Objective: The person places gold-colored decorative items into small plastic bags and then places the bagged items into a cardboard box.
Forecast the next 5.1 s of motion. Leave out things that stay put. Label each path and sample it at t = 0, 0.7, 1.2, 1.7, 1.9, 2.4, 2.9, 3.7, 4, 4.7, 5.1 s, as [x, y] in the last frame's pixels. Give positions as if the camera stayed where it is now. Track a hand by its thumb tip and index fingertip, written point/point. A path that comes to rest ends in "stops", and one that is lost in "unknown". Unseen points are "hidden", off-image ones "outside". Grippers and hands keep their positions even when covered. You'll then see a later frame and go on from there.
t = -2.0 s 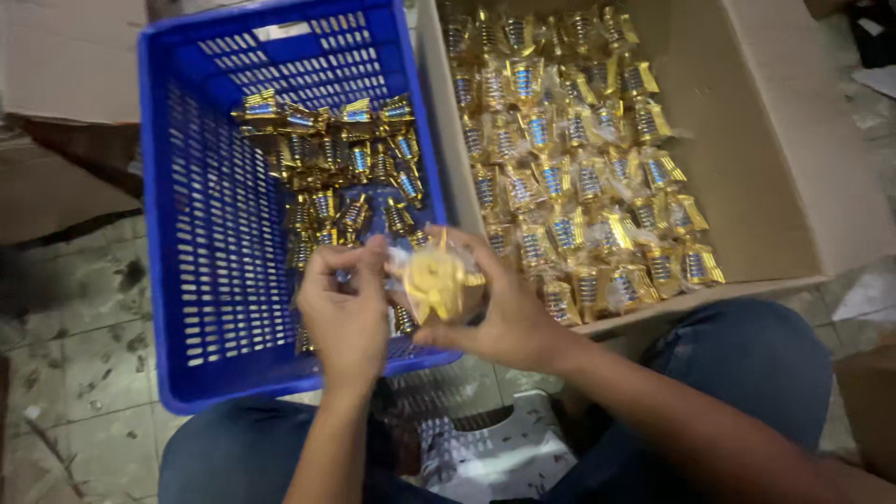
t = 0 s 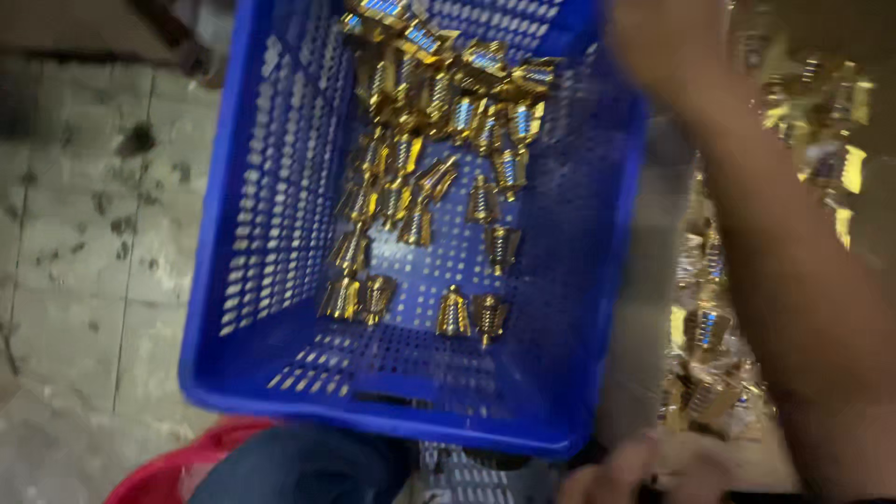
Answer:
gold ribbed ornament: [510, 168] [504, 132] [527, 259] outside outside outside outside outside outside outside outside
small clear plastic bag: hidden hidden hidden outside outside [609, 416] [711, 487] [605, 444] [572, 411] [635, 397] [691, 430]
left hand: [687, 470]/[686, 475] [284, 499]/outside [241, 502]/[207, 476] outside outside unknown

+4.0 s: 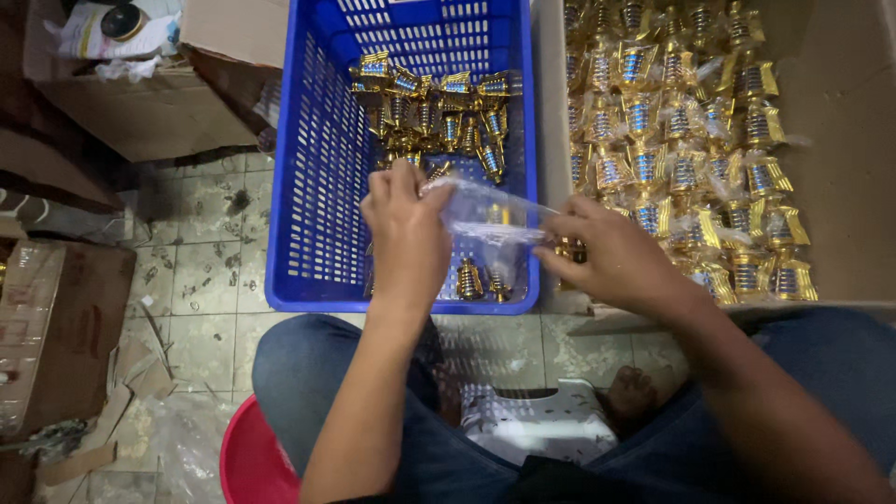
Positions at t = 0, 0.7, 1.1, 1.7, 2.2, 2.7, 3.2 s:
gold ribbed ornament: [568, 251] [533, 238] [543, 235] [572, 259] [567, 205] [576, 242] [551, 273]
small clear plastic bag: [487, 221] [516, 196] [551, 204] [535, 217] [559, 187] [579, 225] [546, 259]
left hand: [426, 210]/[450, 206] [497, 270]/[524, 179] [506, 245]/[551, 200] [510, 237]/[484, 142] [512, 194]/[518, 195] [574, 219]/[588, 217] [570, 241]/[559, 215]
right hand: [542, 262]/[541, 243] [538, 275]/[534, 205] [531, 252]/[548, 222] [603, 219]/[623, 191] [633, 162]/[624, 175] [594, 210]/[574, 193] [571, 254]/[571, 209]

